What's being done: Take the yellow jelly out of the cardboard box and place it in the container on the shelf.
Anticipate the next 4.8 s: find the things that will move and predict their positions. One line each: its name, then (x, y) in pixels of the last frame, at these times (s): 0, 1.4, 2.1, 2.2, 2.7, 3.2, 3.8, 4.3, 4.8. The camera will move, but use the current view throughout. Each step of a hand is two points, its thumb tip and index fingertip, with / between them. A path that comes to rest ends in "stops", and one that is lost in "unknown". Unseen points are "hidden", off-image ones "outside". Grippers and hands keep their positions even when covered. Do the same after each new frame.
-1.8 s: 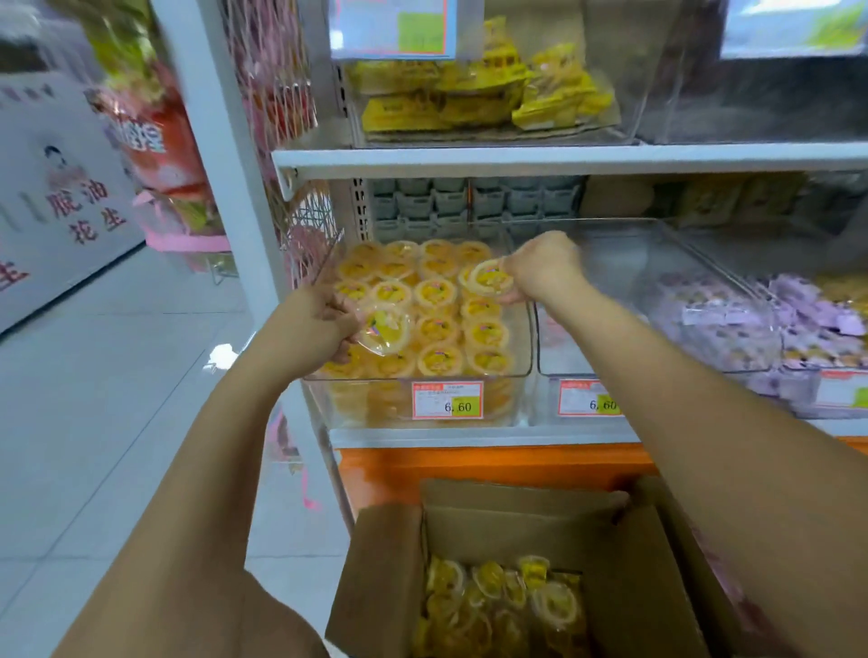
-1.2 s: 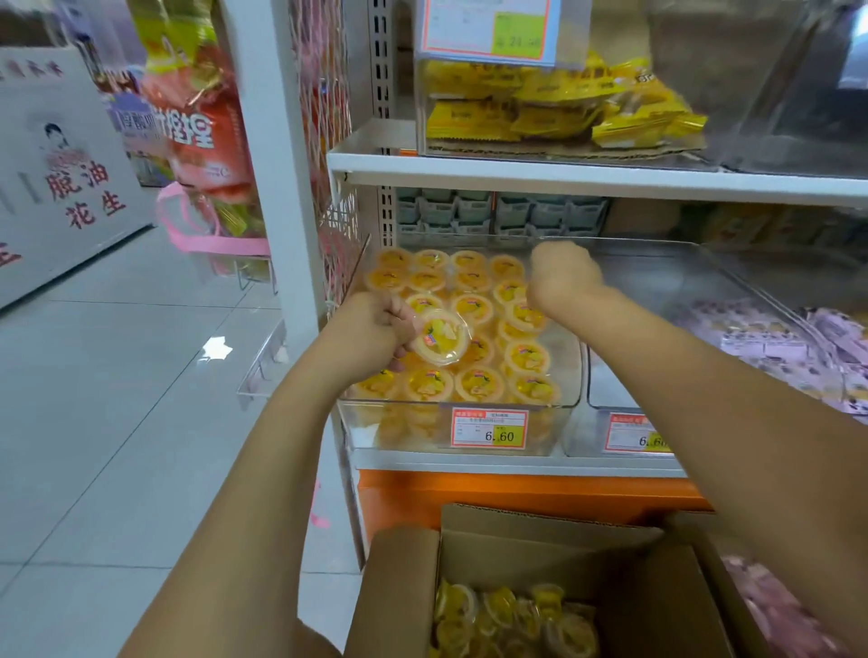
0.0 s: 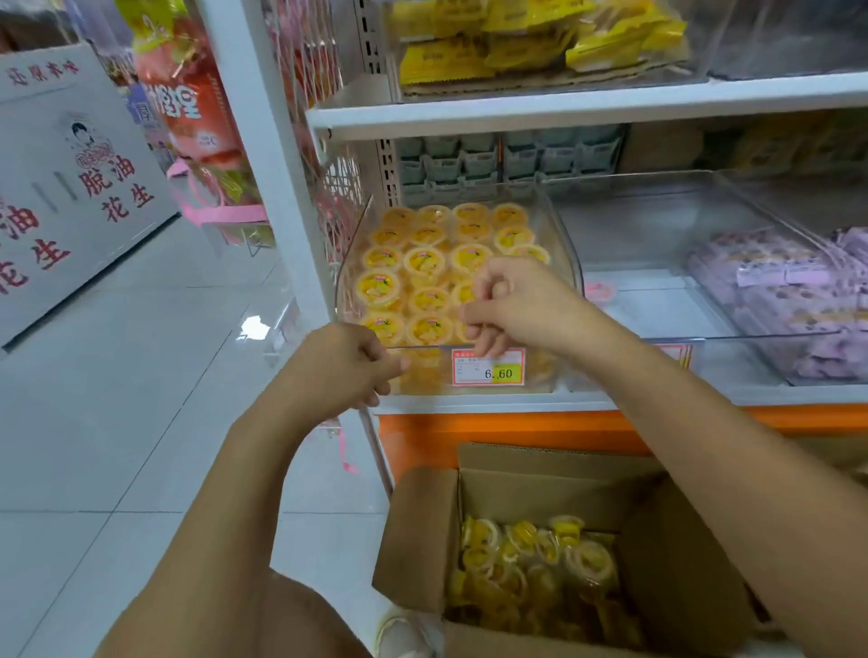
yellow jelly cup: hidden (492, 535) (568, 383) (547, 348) (427, 239) (434, 287) (429, 286) stops
yellow jelly cup: hidden (585, 553) (650, 414) (641, 391) (503, 257) (478, 284) stops
left hand: (408, 358)/(384, 378) (499, 569)/(495, 555) (562, 386)/(589, 357) (544, 323)/(570, 310) (425, 247)/(429, 226) (429, 274)/(425, 262) (416, 275)/(410, 268) (537, 445)/(514, 443) (529, 540)/(512, 551)
right hand: (460, 317)/(477, 307) (596, 553)/(599, 550) (670, 433)/(635, 389) (658, 403)/(624, 370) (500, 251)/(504, 253) (487, 273)/(491, 292) (489, 288)/(496, 288) (589, 480)/(593, 473) (570, 528)/(585, 547)

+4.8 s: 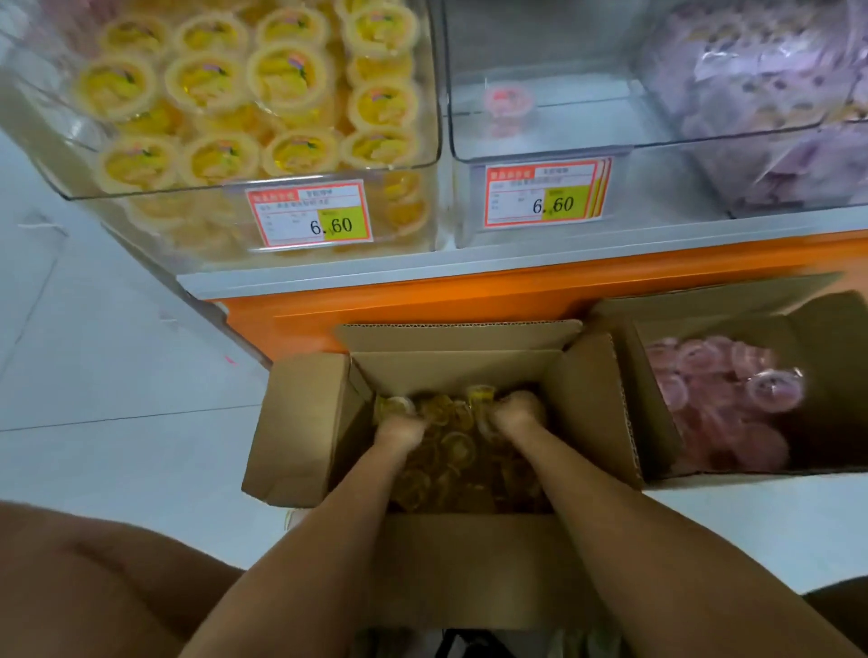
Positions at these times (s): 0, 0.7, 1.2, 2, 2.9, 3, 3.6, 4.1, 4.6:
yellow jelly cup: hidden hidden (414, 384) (112, 50) (136, 56) (127, 51) (128, 110) (111, 135) (111, 135)
yellow jelly cup: hidden hidden (453, 357) (374, 52) (388, 73) (372, 58) (381, 71) stops
left hand: (439, 413)/(425, 423) (444, 409)/(447, 416) (413, 399)/(402, 400) (89, 94)/(54, 112) (100, 89)/(71, 109) (92, 82)/(57, 97) outside/(52, 148) (60, 143)/(62, 182) (343, 314)/(292, 355)
right hand: (480, 398)/(497, 412) (462, 399)/(469, 401) (440, 394)/(449, 351) (387, 108)/outside (390, 136)/(361, 66) (329, 112)/(335, 50) (104, 117)/(113, 97) (102, 60)/(169, 104) (425, 390)/(444, 387)

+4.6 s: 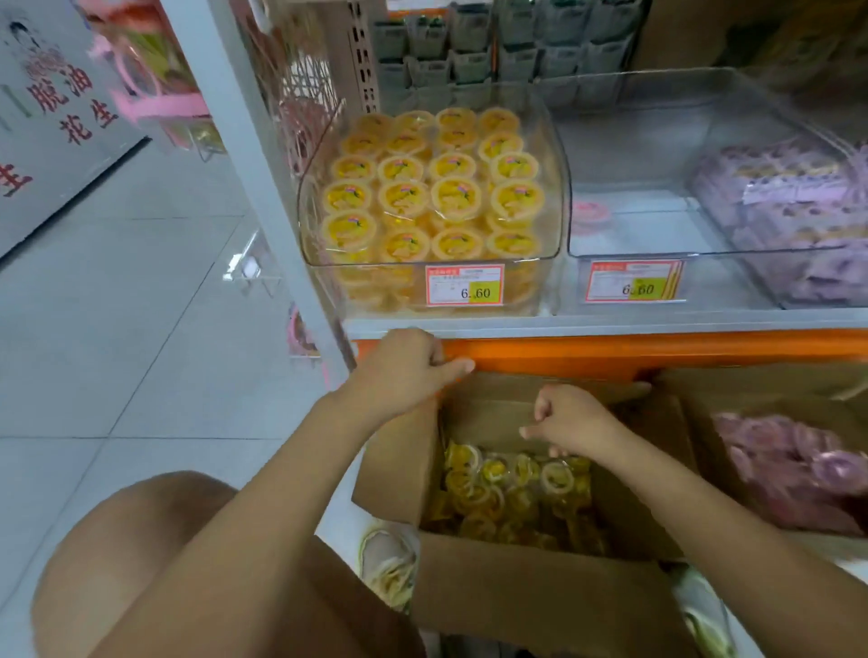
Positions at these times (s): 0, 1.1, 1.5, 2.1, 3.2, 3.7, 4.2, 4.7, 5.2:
yellow jelly cup: hidden (473, 451) (511, 415) (465, 253) (403, 227) stops
yellow jelly cup: hidden (525, 465) (562, 425) (567, 239) (462, 225) stops
yellow jelly cup: hidden hidden hidden hidden hidden hidden hidden (558, 483) (549, 445)
left hand: (471, 357)/(432, 384) (462, 458)/(469, 452) (501, 419)/(503, 425) (456, 271)/(474, 289) (396, 230)/(423, 256) (458, 316)/(443, 347) (479, 475)/(470, 478) (479, 474)/(467, 480) (510, 464)/(502, 476)
right hand: (516, 430)/(532, 428) (537, 470)/(535, 475) (576, 429)/(580, 421) (591, 230)/(615, 233) (449, 247)/(439, 260) (520, 391)/(540, 392) (553, 479)/(548, 485) (565, 461)/(563, 465) (560, 451)/(568, 447)

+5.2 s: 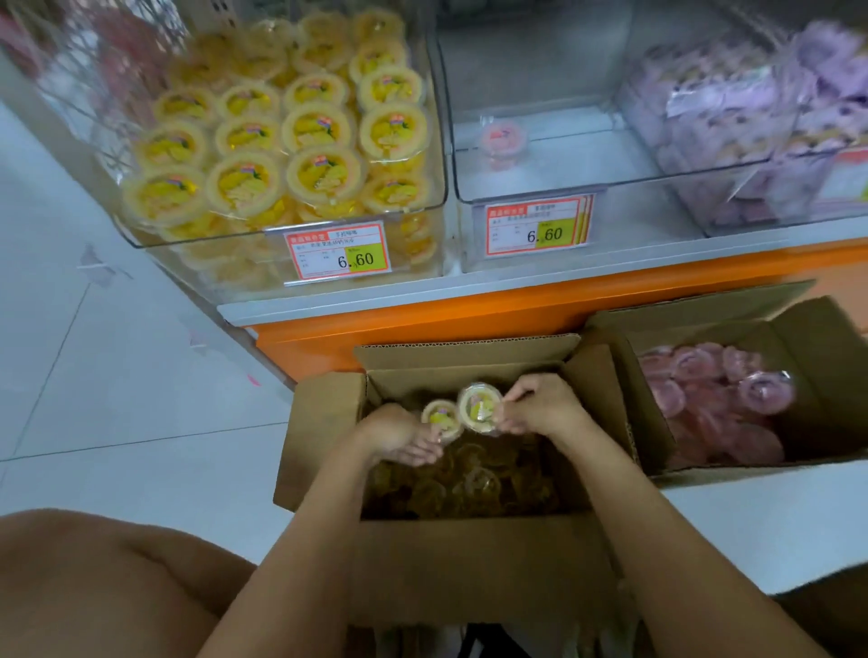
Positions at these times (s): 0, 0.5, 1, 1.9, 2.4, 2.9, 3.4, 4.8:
yellow jelly cup: (442, 419) (354, 302) (251, 169) (225, 23) (206, 9) stops
yellow jelly cup: (480, 407) (440, 202) (399, 162) stops
left hand: (443, 431)/(438, 443) (327, 322)/(332, 345) (229, 182)/(241, 214) (165, 65)/(186, 116) (112, 76)/(125, 86) (339, 299)/(303, 320) (421, 437)/(425, 436) (416, 352)/(440, 349)
right hand: (492, 412)/(500, 407) (470, 234)/(466, 232) (412, 172)/(406, 184) (225, 46)/(223, 61) (213, 25)/(195, 13) (295, 252)/(333, 233) (471, 454)/(480, 441) (472, 376)/(454, 348)

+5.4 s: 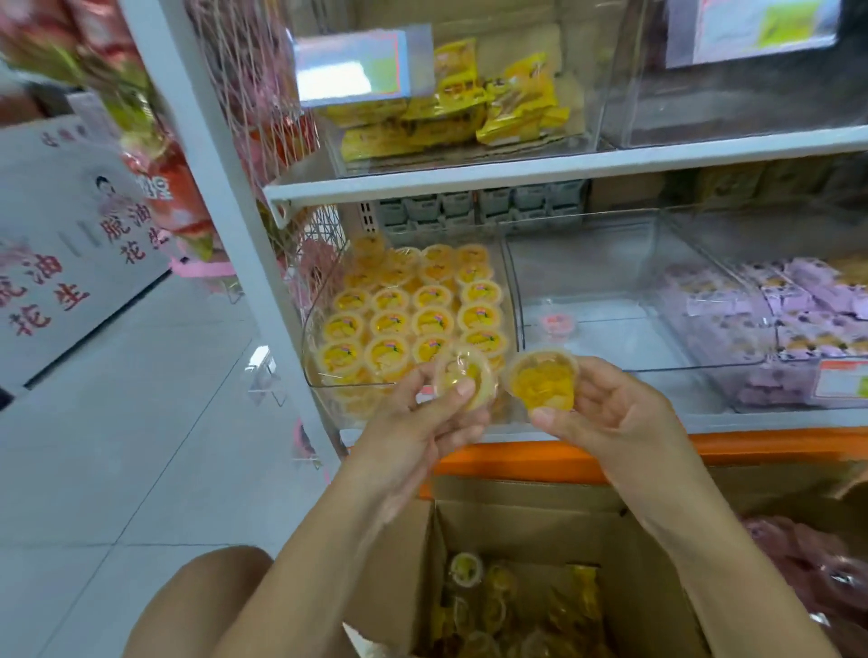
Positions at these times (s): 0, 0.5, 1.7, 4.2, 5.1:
yellow jelly cup: (462, 376) (435, 296) (393, 246) hidden (397, 242)
yellow jelly cup: (544, 381) (498, 274) (436, 246) hidden (432, 240)
yellow jelly cup: hidden hidden hidden (466, 566) (500, 529)
left hand: (469, 385)/(473, 364) (444, 300)/(445, 298) (397, 246)/(399, 245) (480, 568)/(474, 573) (502, 546)/(508, 552)
right hand: (533, 423)/(532, 369) (485, 293)/(506, 276) (446, 239)/(441, 239) (543, 602)/(543, 599) (559, 562)/(550, 542)

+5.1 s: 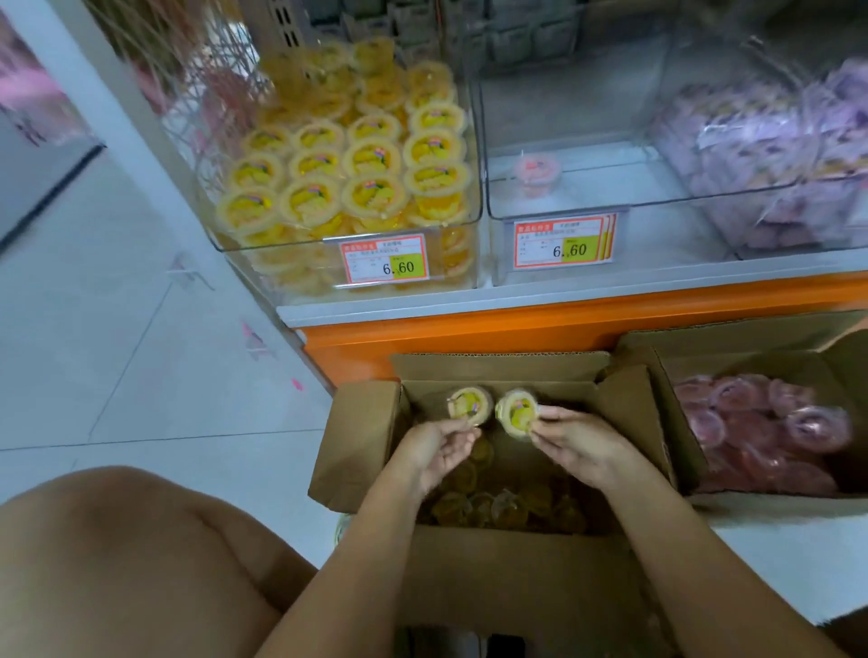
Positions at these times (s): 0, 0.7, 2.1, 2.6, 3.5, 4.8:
yellow jelly cup: (469, 404) (464, 289) (269, 84) (272, 55) (277, 84) (277, 84)
yellow jelly cup: (518, 412) (513, 273) (435, 60) (433, 63) (428, 52) (428, 52)
left hand: (470, 420)/(476, 425) (485, 318)/(472, 342) (296, 103)/(309, 89) (299, 85)/(306, 66) (465, 473)/(457, 466) (432, 398)/(429, 398)
right hand: (529, 431)/(521, 413) (556, 303)/(495, 282) (453, 55)/(459, 54) (432, 47)/(463, 48) (526, 479)/(535, 488) (528, 366)/(505, 367)

